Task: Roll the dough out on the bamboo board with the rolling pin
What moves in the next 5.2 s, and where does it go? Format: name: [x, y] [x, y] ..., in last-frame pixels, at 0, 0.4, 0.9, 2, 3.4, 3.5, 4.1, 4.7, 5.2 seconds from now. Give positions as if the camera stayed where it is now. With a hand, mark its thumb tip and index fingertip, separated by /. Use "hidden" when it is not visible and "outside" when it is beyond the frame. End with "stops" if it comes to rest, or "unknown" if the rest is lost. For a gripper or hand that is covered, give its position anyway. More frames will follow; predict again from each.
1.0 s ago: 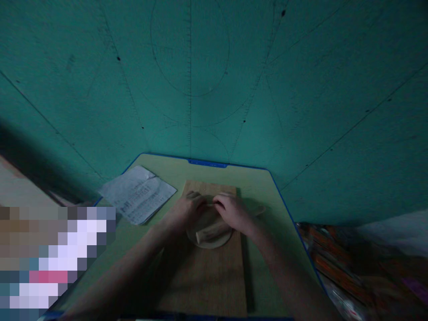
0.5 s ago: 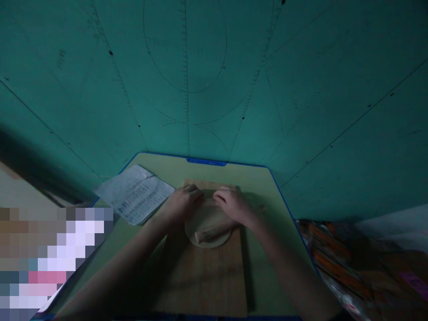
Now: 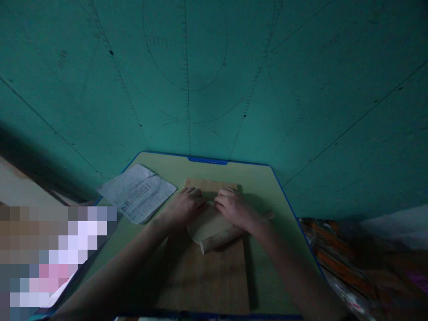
wooden rolling pin: [231, 235] [231, 235] [231, 235] [256, 290] [208, 213] [209, 209] [205, 201] [210, 208] [205, 202]
left hand: [206, 205]/[204, 206] [203, 203]/[204, 202] [198, 204]/[198, 204] [244, 283]/[242, 270] [199, 209]/[194, 200] [197, 202]/[192, 195] [196, 202]/[187, 190] [200, 207]/[192, 192] [195, 201]/[188, 190]
right hand: [215, 203]/[216, 208] [218, 203]/[216, 204] [224, 203]/[218, 202] [237, 195]/[229, 192] [227, 191]/[225, 183] [226, 187]/[224, 179] [220, 180]/[219, 173] [219, 183]/[217, 174] [223, 184]/[220, 175]

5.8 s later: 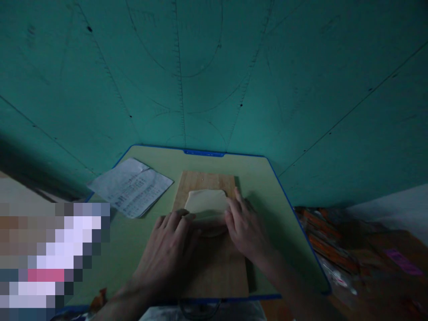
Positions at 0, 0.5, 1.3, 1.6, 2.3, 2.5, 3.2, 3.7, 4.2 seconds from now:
wooden rolling pin: [207, 226] [210, 209] [210, 222] [209, 215] [208, 207] [211, 220] [208, 211] [212, 205] [216, 205]
left hand: [194, 230]/[197, 220] [206, 197]/[200, 181] [200, 223]/[188, 195] [200, 211]/[188, 189] [202, 196]/[195, 180] [201, 211]/[191, 189] [197, 180]/[194, 175] [205, 169]/[200, 167] [212, 163]/[210, 165]
right hand: [227, 213]/[224, 202] [222, 190]/[220, 176] [225, 222]/[230, 195] [222, 205]/[225, 186] [219, 194]/[223, 176] [222, 219]/[225, 194] [223, 208]/[224, 190] [227, 207]/[226, 190] [228, 211]/[228, 192]

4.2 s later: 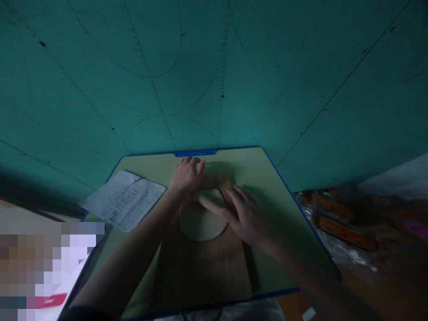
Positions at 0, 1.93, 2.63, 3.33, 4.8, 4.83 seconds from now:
wooden rolling pin: [211, 206] [214, 214] [223, 210] [209, 221] [215, 206] [214, 206]
left hand: [202, 163]/[201, 165] [225, 170]/[220, 171] [235, 166]/[228, 170] [190, 234]/[191, 214] [206, 243]/[216, 223] [207, 243]/[215, 222]
right hand: [222, 210]/[221, 190] [219, 248]/[209, 216] [229, 242]/[220, 213] [230, 200]/[226, 187] [218, 173]/[213, 171] [217, 175]/[211, 172]

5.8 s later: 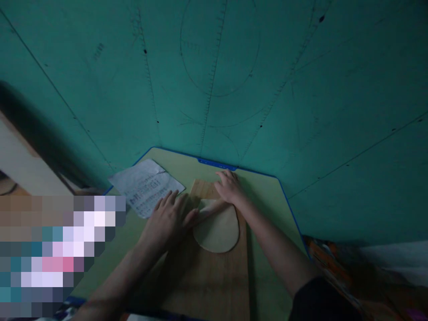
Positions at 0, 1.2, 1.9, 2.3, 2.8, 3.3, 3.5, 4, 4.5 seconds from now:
wooden rolling pin: [206, 211] [215, 217] [209, 198] [216, 223] [152, 225] [167, 232] [170, 224] stops
left hand: [195, 209]/[187, 195] [201, 204]/[193, 194] [199, 171]/[195, 176] [203, 219]/[200, 204] [154, 225]/[158, 221] [179, 239]/[185, 230] [208, 249]/[210, 243] [213, 246]/[218, 243] [210, 245]/[218, 241]
right hand: [217, 181]/[215, 174] [232, 206]/[229, 197] [231, 181]/[229, 178] [233, 216]/[231, 205] [219, 251]/[219, 227] [213, 243]/[216, 244] [219, 242]/[218, 244] [220, 241]/[217, 240] [216, 241]/[214, 234]

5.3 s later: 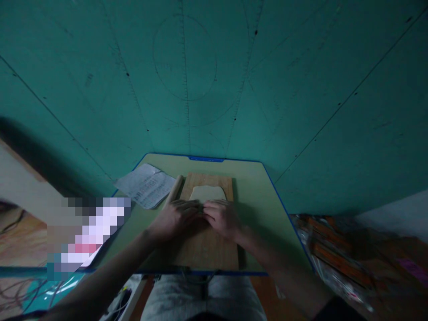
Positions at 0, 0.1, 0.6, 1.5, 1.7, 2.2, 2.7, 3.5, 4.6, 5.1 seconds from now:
left hand: [199, 216]/[201, 214] [198, 216]/[202, 212] [199, 212]/[201, 211] [209, 215]/[213, 204] [211, 212]/[216, 209] [214, 212]/[216, 205] [215, 206]/[219, 201] [196, 202]/[205, 201] [194, 205]/[201, 203] [194, 191]/[185, 204]
right hand: [200, 214]/[202, 217] [202, 211]/[203, 215] [200, 213]/[200, 213] [212, 209]/[211, 210] [215, 208]/[213, 204] [218, 204]/[215, 207] [217, 209]/[212, 203] [212, 204]/[206, 206] [204, 211]/[201, 204] [203, 201]/[203, 205]

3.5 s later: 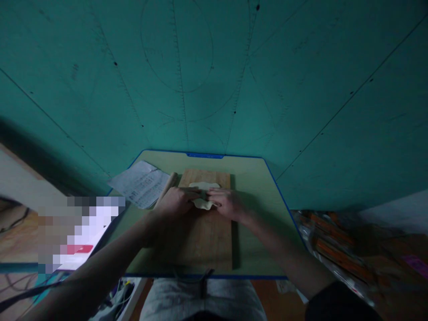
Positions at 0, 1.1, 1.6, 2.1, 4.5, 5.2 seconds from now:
left hand: [193, 201]/[202, 199] [191, 205]/[198, 202] [190, 190]/[182, 204] [196, 194]/[192, 192] [204, 184]/[200, 186] [198, 187]/[200, 188]
right hand: [210, 203]/[203, 205] [201, 210]/[197, 203] [200, 200]/[200, 204] [200, 203]/[201, 204] [209, 179]/[212, 189] [207, 188]/[201, 183]

